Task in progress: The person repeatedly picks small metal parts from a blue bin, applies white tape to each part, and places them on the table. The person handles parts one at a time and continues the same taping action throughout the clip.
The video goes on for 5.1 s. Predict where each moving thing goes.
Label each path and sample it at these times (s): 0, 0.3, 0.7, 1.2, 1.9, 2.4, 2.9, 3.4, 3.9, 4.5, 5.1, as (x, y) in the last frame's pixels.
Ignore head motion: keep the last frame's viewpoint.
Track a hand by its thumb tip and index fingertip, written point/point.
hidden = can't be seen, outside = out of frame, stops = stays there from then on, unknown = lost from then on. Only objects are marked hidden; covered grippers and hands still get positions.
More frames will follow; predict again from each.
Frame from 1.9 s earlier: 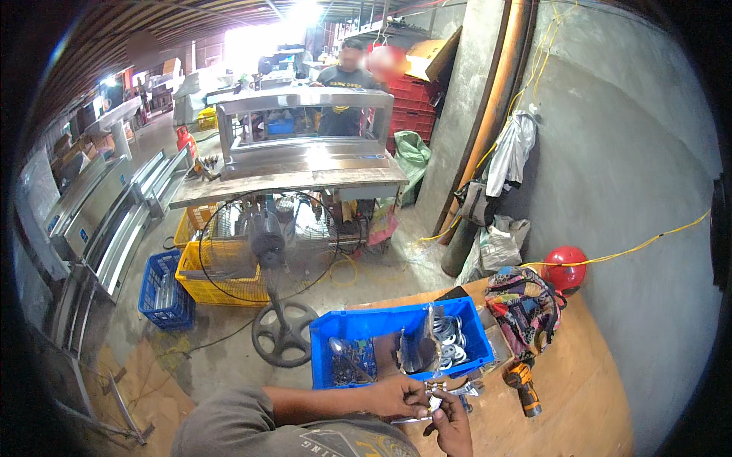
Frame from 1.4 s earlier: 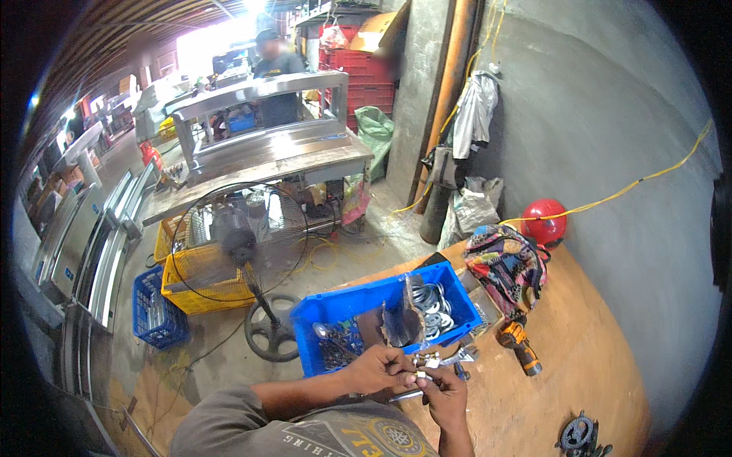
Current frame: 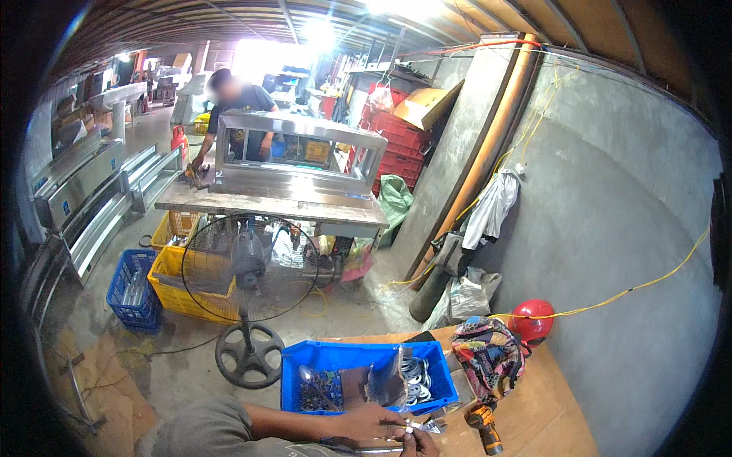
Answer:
white thread seal tape roll: (412, 430) (405, 430) (405, 431) (401, 428) (398, 428) (402, 425) (397, 432) (397, 429) (395, 428) (401, 444) outside
small metal fitting: (403, 430) (396, 432) (394, 435) (393, 433) (391, 427) (390, 428) (389, 428) (389, 428) (388, 424) hidden hidden
left hand: (401, 434)/(404, 427) (392, 436)/(393, 429) (395, 436)/(410, 423) (394, 436)/(401, 426) (389, 435)/(396, 424) (389, 433)/(395, 425) (386, 434)/(396, 427) (386, 433)/(394, 425) (388, 433)/(390, 424) (389, 403)/(391, 391) (376, 449)/(379, 441)
right hand: (402, 435)/(407, 427) (395, 445)/(394, 430) (396, 441)/(399, 431) (395, 439)/(393, 430) (390, 433)/(388, 427) (389, 430)/(385, 426) (391, 434)/(385, 434) (393, 434)/(390, 428) (390, 430)/(384, 426) (388, 441)/(388, 436) outside

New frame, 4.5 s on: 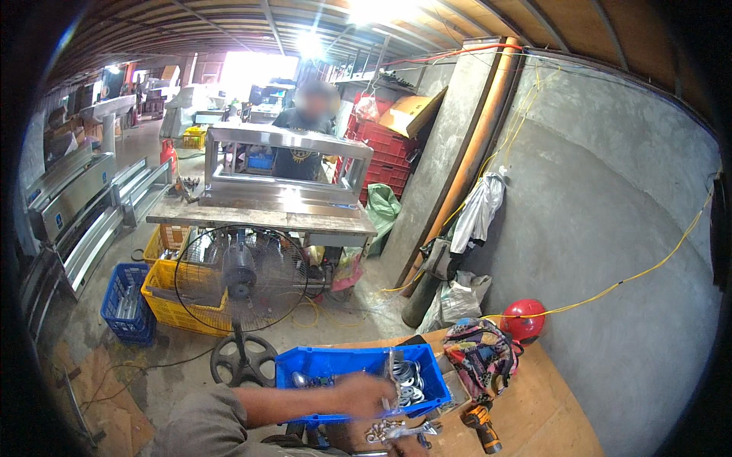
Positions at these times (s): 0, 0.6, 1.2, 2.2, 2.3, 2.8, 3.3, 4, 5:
white thread seal tape roll: (397, 446) outside outside (417, 398) (411, 389) (409, 384) (414, 385) (415, 382) (387, 378)
left hand: (382, 405)/(383, 394) (373, 452)/(375, 444) outside/(384, 443) (311, 410)/(309, 412) (318, 414)/(315, 415) (338, 407)/(338, 405) (341, 400)/(340, 395) (342, 395)/(340, 390) (365, 384)/(369, 385)
right hand: (384, 443)/(384, 439) outside outside (405, 406)/(405, 409) (404, 395)/(406, 397) (401, 386)/(404, 386) (396, 393)/(404, 387) (398, 391)/(406, 384) (370, 394)/(372, 384)

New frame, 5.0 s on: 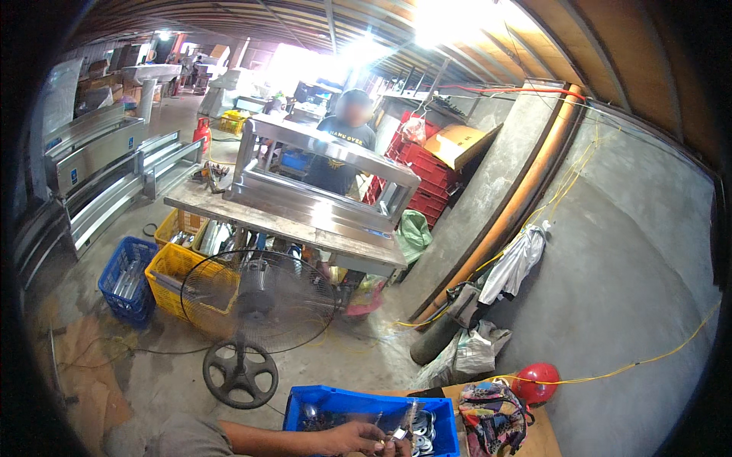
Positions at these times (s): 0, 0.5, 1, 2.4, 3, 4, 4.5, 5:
white thread seal tape roll: (399, 435) (394, 438) (385, 439) (389, 439) (390, 432) (374, 438) hidden hidden
left hand: (380, 446)/(383, 445) outside/(376, 448) (372, 452)/(372, 443) (374, 452)/(379, 443) (372, 443)/(371, 434) (362, 443)/(367, 438) (358, 438)/(362, 433) (357, 434)/(359, 429)
right hand: (379, 449)/(382, 438) (381, 450)/(385, 444) (374, 450)/(375, 442) outside/(370, 441) (377, 449)/(374, 430) (369, 454)/(364, 444) (361, 452)/(358, 431) (361, 442)/(353, 435)

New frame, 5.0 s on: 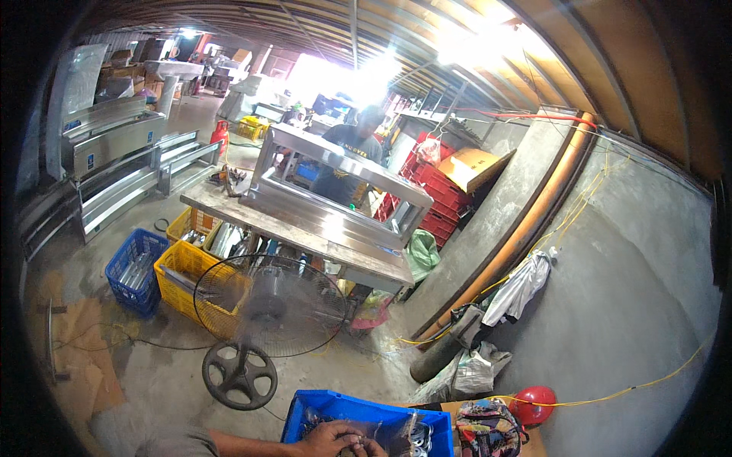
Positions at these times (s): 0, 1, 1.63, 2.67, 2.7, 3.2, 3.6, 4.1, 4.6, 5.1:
white thread seal tape roll: hidden hidden hidden (379, 423) (382, 423) (382, 424) (366, 431) (361, 435) (371, 444) (378, 441)
small metal fitting: hidden hidden hidden (370, 431) (371, 431) (367, 432) (362, 425) (359, 423) (363, 433) (356, 439)
left hand: (357, 440)/(359, 435) (355, 439)/(357, 434) (359, 445)/(363, 437) (360, 438)/(365, 422) (360, 438)/(364, 425) (370, 433)/(369, 434) (365, 426)/(361, 425) (360, 426)/(355, 422) (359, 436)/(359, 428) (358, 454)/(359, 443)
right hand: (362, 447)/(354, 440) (364, 445)/(350, 442) (361, 447)/(351, 440) (372, 433)/(371, 431) (375, 435)/(373, 430) (368, 438)/(368, 426) (363, 453)/(366, 427) (357, 454)/(364, 430) (361, 451)/(370, 427) (386, 456)/(395, 423)

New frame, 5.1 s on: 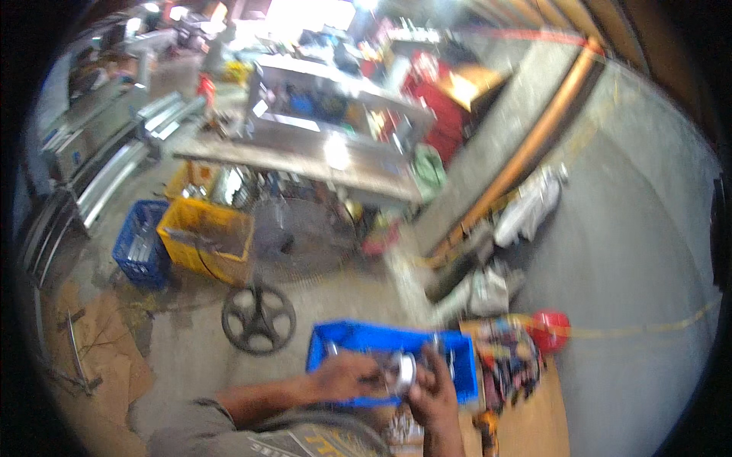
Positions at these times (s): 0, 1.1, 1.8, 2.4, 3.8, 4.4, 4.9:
white thread seal tape roll: (401, 374) (378, 385) (401, 364) (387, 387) (401, 374) (446, 385) hidden
small metal fitting: (379, 372) (379, 353) (388, 389) (384, 365) (382, 376) (430, 384) (444, 408)
left hand: (382, 389)/(382, 377) (374, 359)/(372, 352) (382, 399)/(384, 387) (378, 371)/(378, 361) (379, 383)/(384, 370) (425, 388)/(430, 377) (436, 416)/(443, 405)
right hand: (411, 392)/(418, 351) (384, 406)/(400, 357) (422, 368)/(428, 331) (393, 398)/(406, 357) (381, 385)/(384, 377) (427, 393)/(429, 386) (408, 445)/(407, 441)

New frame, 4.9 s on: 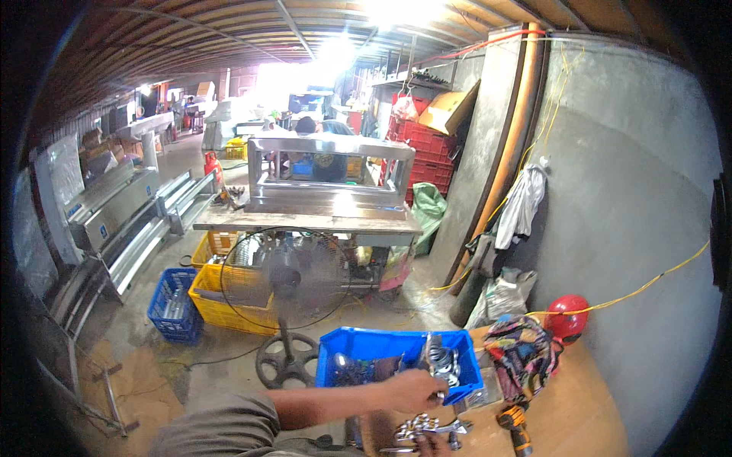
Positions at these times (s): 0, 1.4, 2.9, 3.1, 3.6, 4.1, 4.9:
white thread seal tape roll: hidden outside (444, 367) (450, 364) (408, 363) (404, 367) (414, 376)
small metal fitting: hidden hidden hidden (382, 366) (395, 372) (384, 379) (391, 389)
left hand: (432, 403)/(440, 393) (355, 370)/(359, 359) (373, 384)/(372, 380) (382, 371)/(381, 365) (392, 378)/(393, 376) (379, 377)/(384, 370) (386, 394)/(394, 376)
right hand: (416, 439)/(415, 436) outside (440, 368)/(441, 366) (439, 366)/(440, 363) (394, 371)/(393, 365) (382, 385)/(383, 372) (382, 400)/(391, 377)

